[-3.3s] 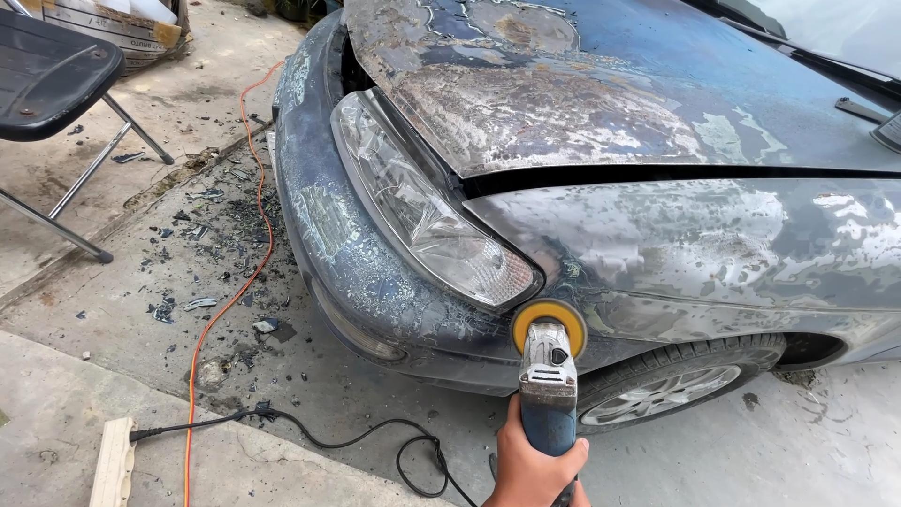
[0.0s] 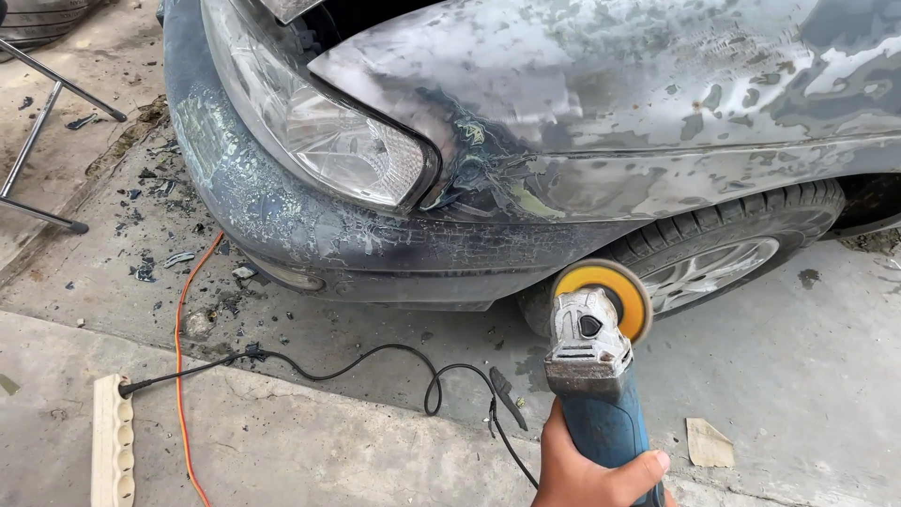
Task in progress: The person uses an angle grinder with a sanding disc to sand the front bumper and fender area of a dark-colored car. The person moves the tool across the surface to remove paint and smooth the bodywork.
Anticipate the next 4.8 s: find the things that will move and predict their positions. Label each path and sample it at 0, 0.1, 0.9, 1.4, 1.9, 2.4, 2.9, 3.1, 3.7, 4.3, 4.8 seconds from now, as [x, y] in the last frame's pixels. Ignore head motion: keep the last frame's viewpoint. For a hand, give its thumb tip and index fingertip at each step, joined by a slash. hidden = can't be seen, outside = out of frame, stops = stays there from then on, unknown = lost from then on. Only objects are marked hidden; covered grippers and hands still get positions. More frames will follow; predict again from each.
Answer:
blue angle grinder with yellow sanding disc: [594, 373] [594, 370] [580, 380] [561, 377] [558, 372] [555, 370] [555, 370] [555, 369] [558, 368] stops
left hand: [661, 449]/[599, 382] [660, 448]/[599, 380] [629, 448]/[584, 388] [596, 442]/[561, 409] [595, 437]/[558, 400] [593, 434]/[556, 398] [593, 433]/[554, 397] [593, 433]/[554, 397] [595, 434]/[556, 398] stops

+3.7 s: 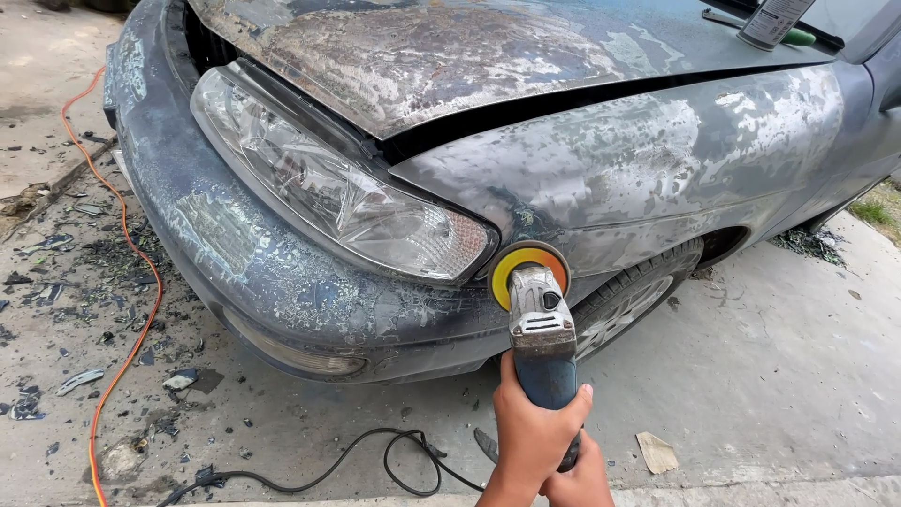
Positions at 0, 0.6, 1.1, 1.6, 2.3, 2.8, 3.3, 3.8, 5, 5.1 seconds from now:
blue angle grinder with yellow sanding disc: [541, 335] [543, 337] [546, 332] [543, 333] [541, 333] [534, 341] [532, 346] [537, 345] [553, 315] [552, 312]
left hand: [584, 386]/[544, 360] [588, 390]/[547, 363] [590, 385]/[549, 359] [588, 384]/[548, 359] [587, 386]/[547, 362] [582, 390]/[541, 368] [583, 396]/[542, 377] [590, 394]/[548, 374] [603, 371]/[560, 350] [604, 369]/[562, 350]
right hand: [537, 459]/[537, 440] [537, 456]/[542, 433] [542, 460]/[543, 440] [542, 460]/[544, 440] [542, 456]/[543, 432] [537, 456]/[541, 438] [537, 455]/[542, 435] [546, 459]/[548, 437] [556, 440]/[558, 426] [558, 439]/[560, 426]

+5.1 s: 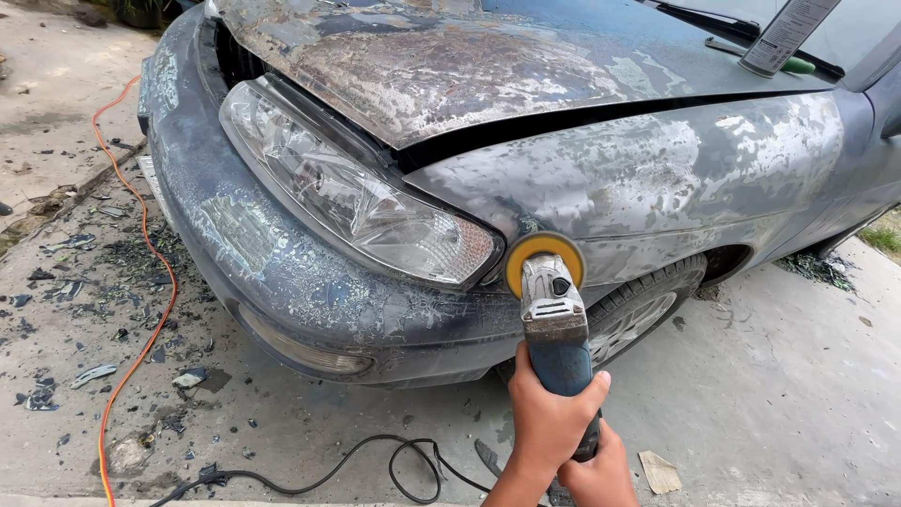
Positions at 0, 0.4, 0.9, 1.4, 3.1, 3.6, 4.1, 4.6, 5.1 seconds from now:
blue angle grinder with yellow sanding disc: [553, 320] [554, 316] [558, 317] [555, 325] [533, 381] [510, 371] [507, 369] [509, 367] [514, 364]
left hand: [602, 373]/[562, 355] [603, 369]/[563, 349] [604, 368]/[563, 345] [604, 377]/[562, 356] [586, 425]/[550, 391] [565, 416]/[528, 390] [561, 414]/[523, 386] [563, 412]/[526, 384] [569, 411]/[533, 389]

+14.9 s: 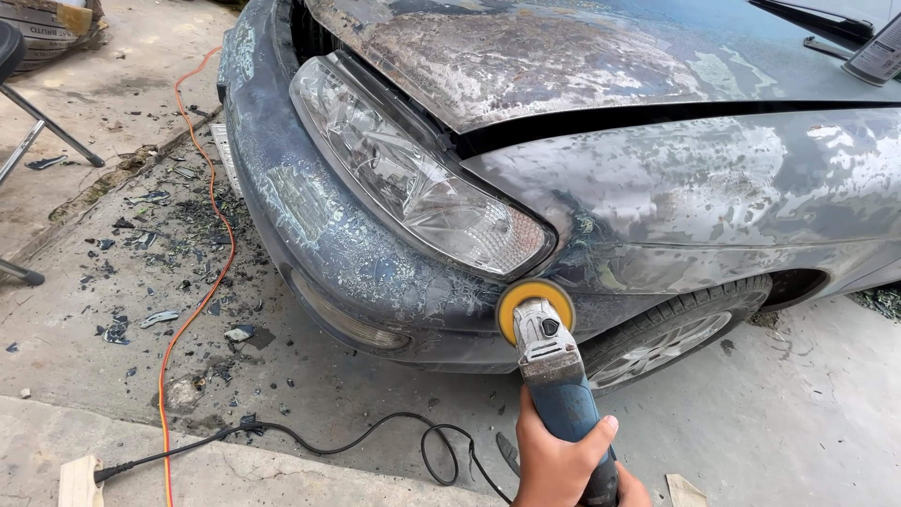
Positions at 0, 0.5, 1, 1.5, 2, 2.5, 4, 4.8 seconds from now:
right hand: [595, 447]/[591, 461] [597, 439]/[596, 460] [597, 436]/[597, 458] [603, 451]/[606, 463] [592, 468]/[599, 468] [595, 459]/[605, 461] [578, 482]/[584, 454] [627, 433]/[614, 461]

